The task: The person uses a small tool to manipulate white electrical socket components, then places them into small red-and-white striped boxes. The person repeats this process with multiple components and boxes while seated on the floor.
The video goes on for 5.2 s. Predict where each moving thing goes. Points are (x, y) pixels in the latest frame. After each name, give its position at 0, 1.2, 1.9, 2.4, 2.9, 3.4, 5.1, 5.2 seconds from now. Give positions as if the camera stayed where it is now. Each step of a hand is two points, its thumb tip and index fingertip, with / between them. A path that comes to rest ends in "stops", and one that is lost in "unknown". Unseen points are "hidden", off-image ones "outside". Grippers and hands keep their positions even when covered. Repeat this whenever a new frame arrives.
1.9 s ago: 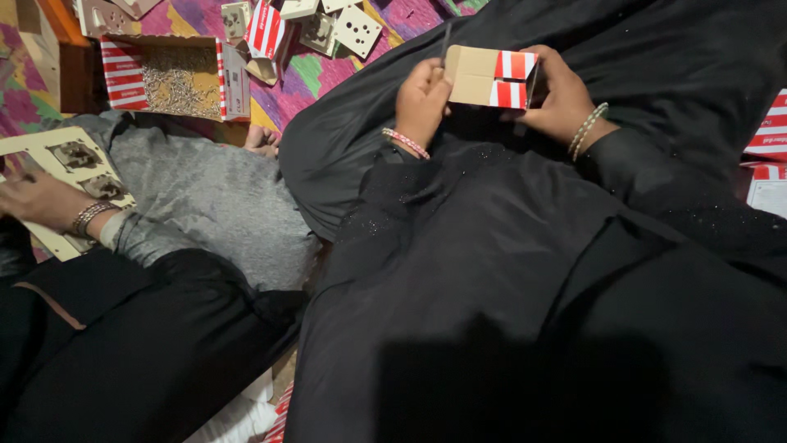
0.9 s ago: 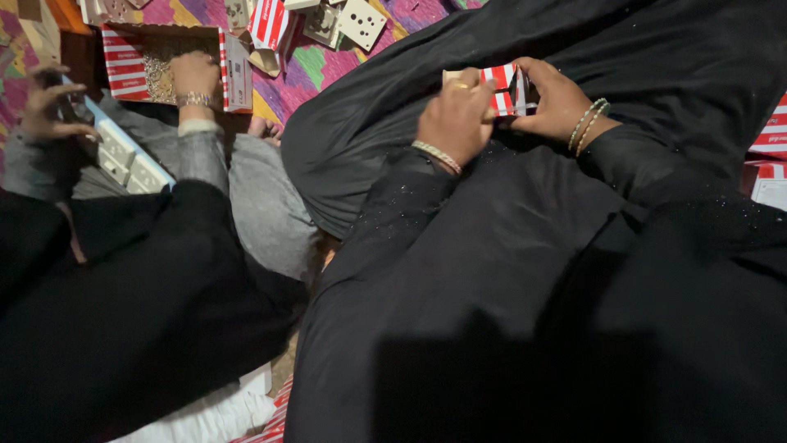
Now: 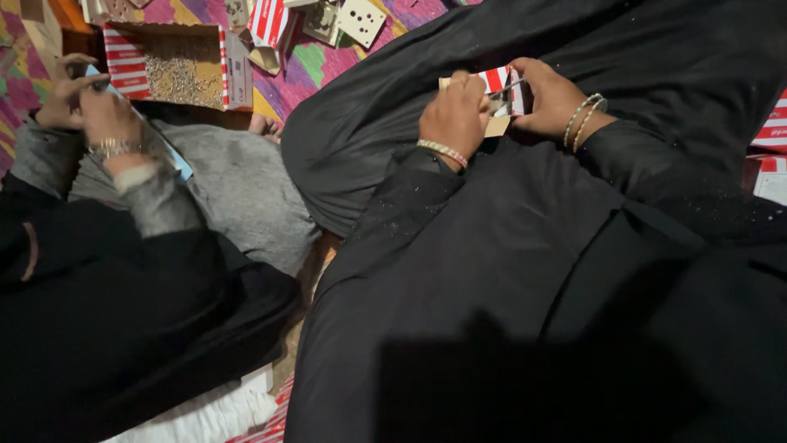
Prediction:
small red-and-white striped box: (498, 95) (500, 88) (524, 53) (511, 53) (507, 61) (507, 68) hidden hidden
white electrical socket: hidden (477, 85) (416, 87) (427, 91) (438, 94) (449, 97) stops
translucent white plastic wrapper: hidden hidden (504, 67) (509, 62) (490, 69) (676, 71) hidden hidden
left hand: (485, 103)/(478, 93) (473, 94)/(459, 80) (398, 89)/(393, 79) (459, 96)/(457, 81) (473, 110)/(473, 93) (367, 28)/(360, 33) (456, 42)/(454, 38) (456, 43)/(453, 39)
right hand: (514, 121)/(513, 64) (511, 110)/(507, 62) (523, 86)/(549, 27) (517, 88)/(540, 30) (515, 100)/(528, 42) (523, 99)/(541, 43) unknown

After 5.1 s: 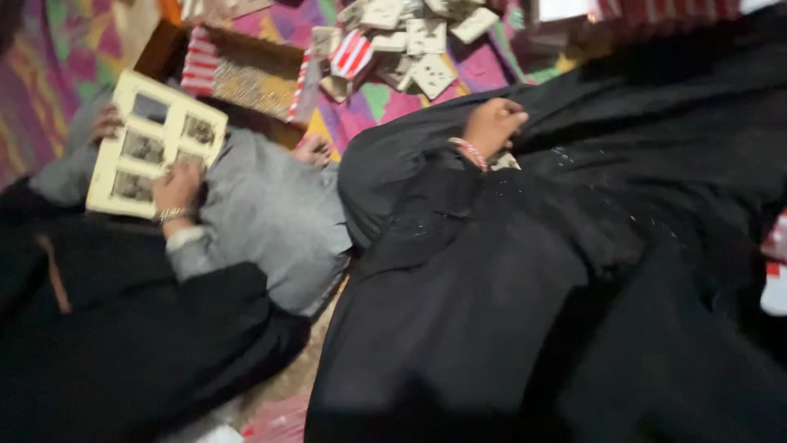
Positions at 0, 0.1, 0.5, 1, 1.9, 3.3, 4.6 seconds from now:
small yellow-handled screwdriver: hidden (515, 91) (520, 89) hidden hidden (535, 135) (536, 129)
white electrical socket: (504, 161) (504, 161) (504, 161) (504, 161) (556, 139) (568, 156) (568, 145)
left hand: (524, 115)/(521, 111) (523, 115)/(520, 112) (529, 111)/(524, 108) (539, 117)/(533, 110) (543, 154)/(538, 134) (541, 159)/(535, 154) (535, 147)/(539, 126)

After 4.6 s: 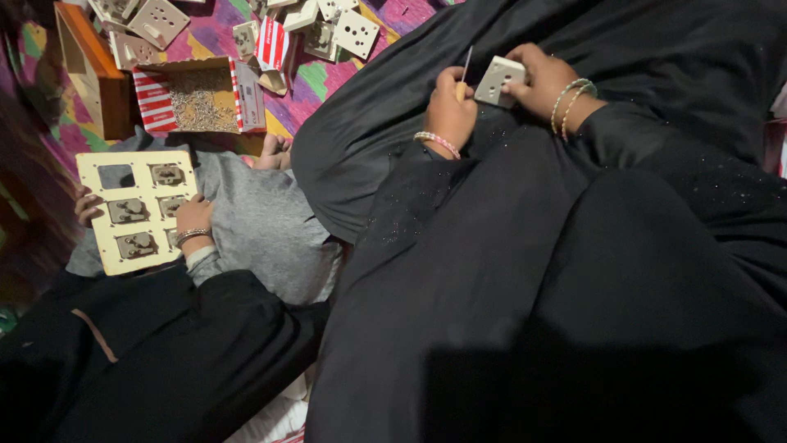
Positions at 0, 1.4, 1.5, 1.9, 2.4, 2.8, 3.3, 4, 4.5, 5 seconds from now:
small yellow-handled screwdriver: (464, 76) (483, 87) (484, 88) (481, 85) (482, 86) (484, 84) (487, 93) (496, 95) (498, 93) (495, 88)
left hand: (469, 96)/(465, 71) (481, 101)/(477, 101) (483, 97)/(483, 99) (481, 95)/(483, 98) (481, 93)/(480, 96) (485, 93)/(482, 95) (490, 102)/(483, 93) (495, 102)/(494, 114) stops
right hand: (505, 89)/(512, 61) (508, 94)/(518, 68) (509, 94)/(518, 68) (509, 94)/(518, 67) (512, 94)/(518, 69) (512, 93)/(520, 69) (501, 94)/(518, 55) (507, 96)/(528, 74) (511, 99)/(527, 73) (505, 86)/(522, 66)

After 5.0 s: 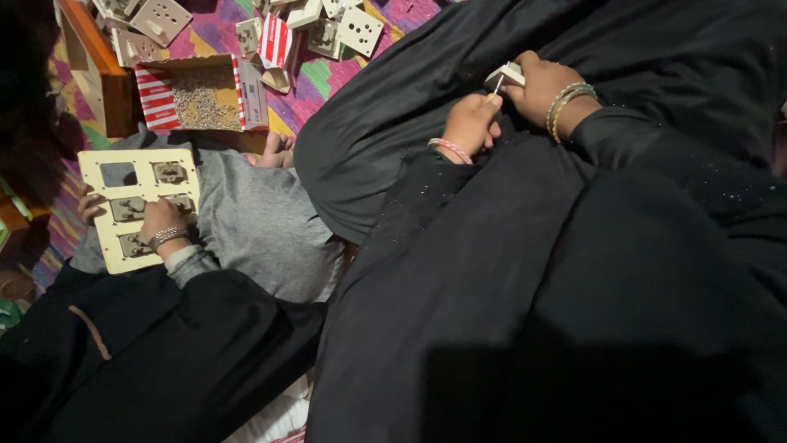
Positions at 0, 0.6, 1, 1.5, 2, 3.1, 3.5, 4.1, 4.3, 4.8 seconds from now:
small yellow-handled screwdriver: (497, 89) (492, 101) (467, 97) (459, 87) (481, 94) (481, 95) (485, 89) (488, 92) (487, 84) (490, 81)
white electrical socket: (505, 78) (507, 76) (515, 66) (490, 95) (500, 104) (497, 89) (498, 88) (500, 87) stops
left hand: (497, 97)/(495, 111) (495, 114)/(485, 124) (472, 112)/(463, 116) (476, 107)/(470, 102) (482, 108)/(477, 98) (478, 112)/(475, 107) (480, 109)/(475, 108) (483, 101)/(482, 100) (481, 106)/(476, 102) (476, 101)/(472, 100)
right hand: (506, 87)/(523, 66) (506, 80)/(527, 69) (513, 65)/(519, 61) (498, 95)/(497, 71) (496, 127)/(501, 99) (501, 109)/(518, 85) stops

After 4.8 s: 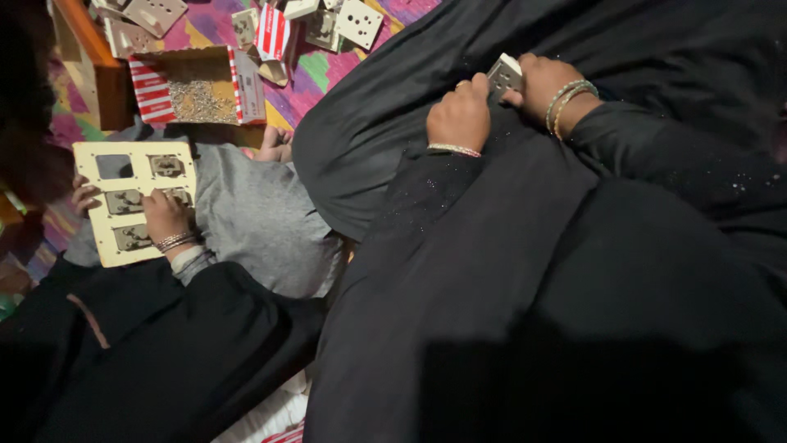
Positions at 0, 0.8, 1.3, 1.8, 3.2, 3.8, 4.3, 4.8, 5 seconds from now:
small yellow-handled screwdriver: (492, 75) (487, 97) (463, 77) (478, 76) (486, 84) stops
white electrical socket: (505, 76) (507, 76) (496, 88) (496, 91) (499, 82) stops
left hand: (478, 95)/(474, 95) (487, 110)/(482, 111) (481, 96)/(471, 87) (482, 93)/(474, 79) (483, 90)/(482, 93) (480, 96)/(477, 97) (481, 89)/(476, 91) stops
right hand: (505, 100)/(526, 76) (507, 87)/(529, 68) (494, 95)/(492, 74) (501, 102)/(510, 63) (504, 95)/(519, 71) stops

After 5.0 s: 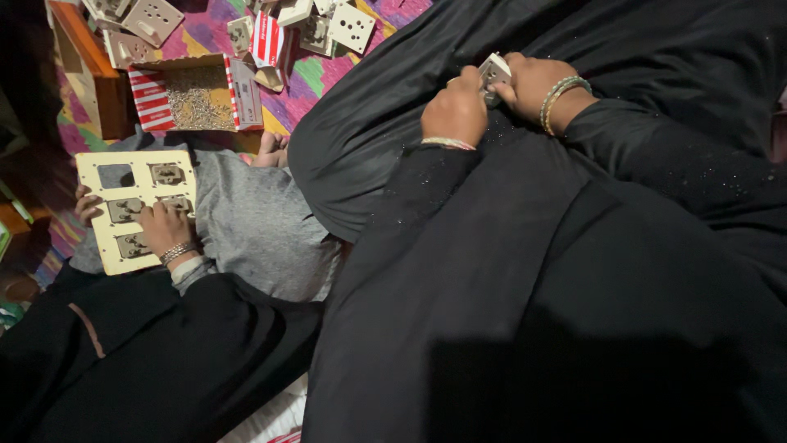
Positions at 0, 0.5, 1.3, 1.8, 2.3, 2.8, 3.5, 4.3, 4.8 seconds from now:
small yellow-handled screwdriver: (483, 74) (479, 85) (449, 77) (451, 77) (474, 91) (471, 91) (475, 71) stops
white electrical socket: (494, 74) (489, 78) (485, 78) (486, 94) (494, 84) (495, 75) (491, 67) (487, 71) (492, 66)
left hand: (481, 88)/(472, 88) (481, 98)/(467, 98) (472, 99)/(459, 95) (463, 96)/(455, 88) (472, 104)/(464, 92) (472, 101)/(465, 91) (471, 91)/(465, 83) (477, 79)/(475, 83) (481, 83)/(476, 83)
right hand: (498, 86)/(513, 70) (494, 84)/(504, 74) (498, 71)/(491, 81) (493, 99)/(503, 74) (498, 92)/(514, 68) stops

